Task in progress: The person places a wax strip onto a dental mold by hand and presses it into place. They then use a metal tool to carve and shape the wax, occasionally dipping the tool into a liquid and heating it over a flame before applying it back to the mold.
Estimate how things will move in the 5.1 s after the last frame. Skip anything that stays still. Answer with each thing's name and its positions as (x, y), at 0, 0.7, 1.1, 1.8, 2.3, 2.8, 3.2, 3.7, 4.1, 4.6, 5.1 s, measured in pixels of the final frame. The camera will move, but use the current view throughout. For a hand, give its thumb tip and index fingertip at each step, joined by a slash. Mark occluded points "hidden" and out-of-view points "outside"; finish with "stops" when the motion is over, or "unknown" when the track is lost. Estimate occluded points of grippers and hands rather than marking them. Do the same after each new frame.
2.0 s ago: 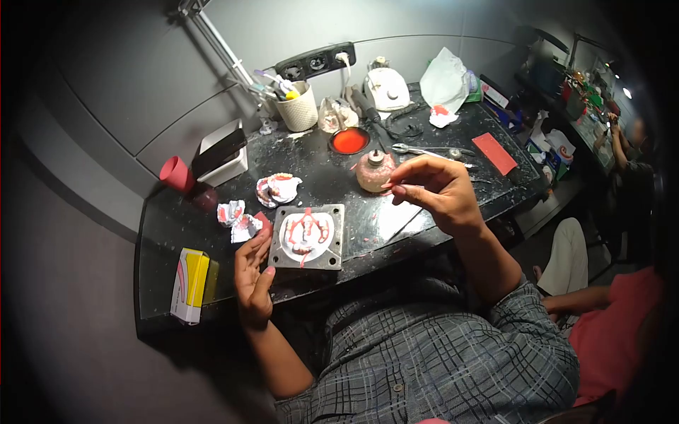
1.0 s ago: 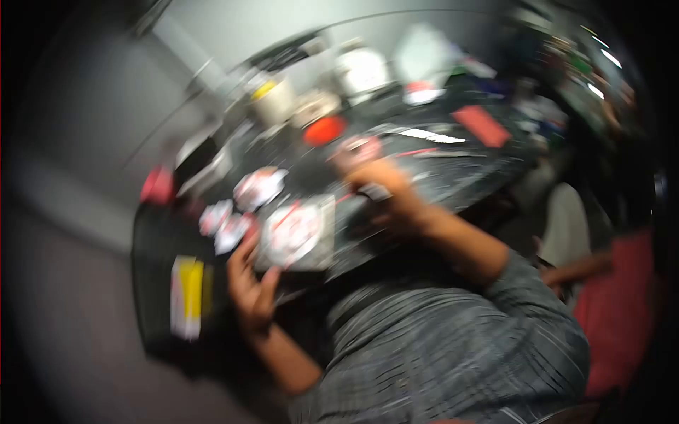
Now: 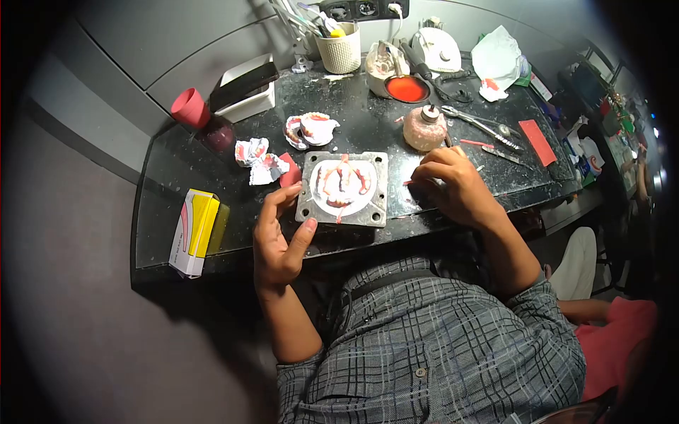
thin pink wax strip: (407, 182) (410, 179) (411, 177) (366, 178) (352, 189) (353, 191) (352, 192) (352, 190) (354, 187) hidden hidden
left hand: (311, 220)/(298, 185) (289, 205)/(280, 185) (330, 225)/(302, 168) (344, 206)/(320, 175) (330, 218)/(328, 186) (364, 229)/(344, 187) (368, 231)/(344, 189) (372, 230)/(343, 181) (374, 230)/(351, 189) (379, 223)/(359, 191) (355, 231)/(351, 209)

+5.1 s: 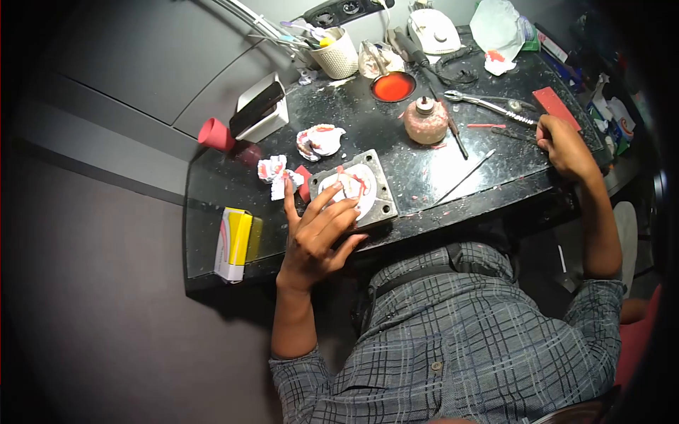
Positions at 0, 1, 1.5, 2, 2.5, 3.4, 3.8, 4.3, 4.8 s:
flat metal wax knife: (524, 137) (447, 152) (415, 188) (414, 194) (413, 199) (378, 184) (409, 164) (384, 195) (382, 195)
left hand: (363, 233)/(354, 214) (408, 220)/(377, 206) (404, 216)/(379, 209) (398, 212)/(377, 207) (400, 208)/(378, 208) (378, 224)/(364, 220) (377, 225)/(362, 221) (360, 225)/(352, 220) (350, 224)/(347, 216)
right hand: (545, 139)/(546, 136) (413, 161)/(404, 155) (392, 189)/(383, 177) (394, 195)/(383, 182) (392, 199)/(385, 191) (380, 189)/(368, 182) (410, 164)/(399, 161) (392, 197)/(368, 191) (394, 197)/(375, 193)

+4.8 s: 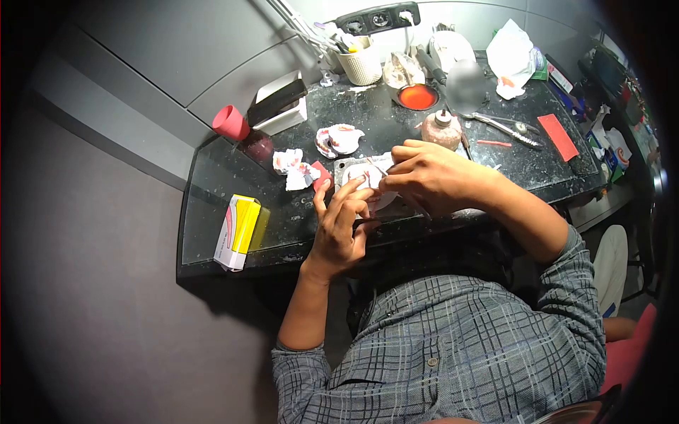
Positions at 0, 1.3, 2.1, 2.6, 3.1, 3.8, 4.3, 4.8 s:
square metal dental flask with plaster mold: (369, 187) (370, 184) (373, 186) (372, 185) (376, 187) (375, 188) (376, 189) (380, 216)
flat metal wax knife: (403, 191) (402, 189) (510, 166) stops
left hand: (364, 219)/(365, 209) (366, 215)/(369, 206) (373, 216)/(370, 203) (370, 215)/(369, 207) (370, 219)/(368, 205) (375, 219)/(355, 181) (356, 210)/(329, 155) (319, 180)/(369, 165)
right hand: (410, 196)/(394, 190) (408, 195)/(395, 189) (514, 161)/(511, 159) (403, 194)/(395, 187) (410, 206)/(406, 196) (413, 200)/(409, 191) (395, 222)/(374, 142) (428, 248)/(384, 159)

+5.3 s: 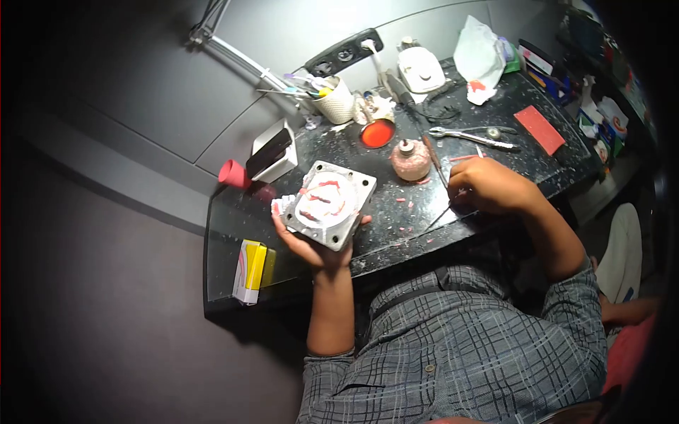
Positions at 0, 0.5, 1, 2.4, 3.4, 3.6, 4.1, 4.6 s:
square metal dental flask with plaster mold: (329, 205) (345, 218) (336, 210) (352, 218) stops
thin metal carving tool: (445, 211) (446, 173) (425, 99) (448, 117) (446, 118) (445, 119) (441, 139) (434, 107)
left hand: (272, 218)/(305, 179) (288, 239)/(313, 194) (292, 232)/(333, 186) (306, 231)/(341, 191) (315, 226)/(348, 191) stops
right hand: (462, 201)/(459, 197) (460, 163)/(450, 164) (418, 108)/(412, 100) (445, 117)/(441, 114) unknown

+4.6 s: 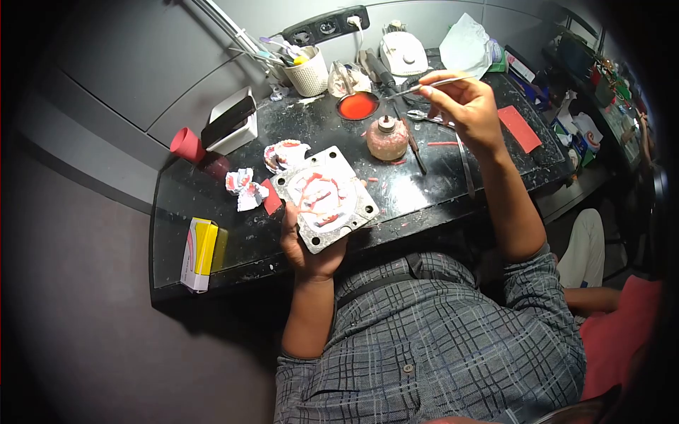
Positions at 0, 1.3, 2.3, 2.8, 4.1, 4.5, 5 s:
thin metal carving tool: (426, 86) (391, 166) (391, 171) (391, 172) (422, 128) (384, 175) (384, 174)
right hand: (425, 90)/(421, 82) (389, 168)/(388, 159) (387, 177)/(389, 174) (389, 176)/(389, 171) (418, 130)/(412, 125) (389, 173)/(386, 167) (390, 171)/(387, 167)

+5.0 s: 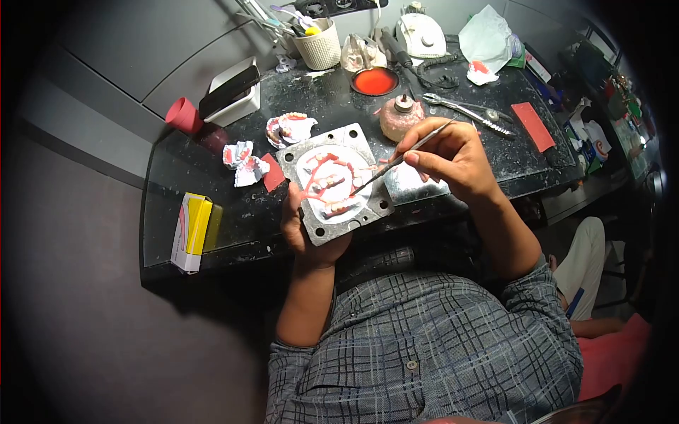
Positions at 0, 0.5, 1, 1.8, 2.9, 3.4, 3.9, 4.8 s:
thin metal carving tool: (403, 157) (407, 151) (405, 154) (461, 87) (419, 116) (399, 125) stops
right hand: (410, 154)/(406, 149) (411, 150)/(408, 144) (410, 151)/(406, 145) (441, 93)/(438, 88) (422, 112)/(418, 110) (398, 123)/(395, 121) stops

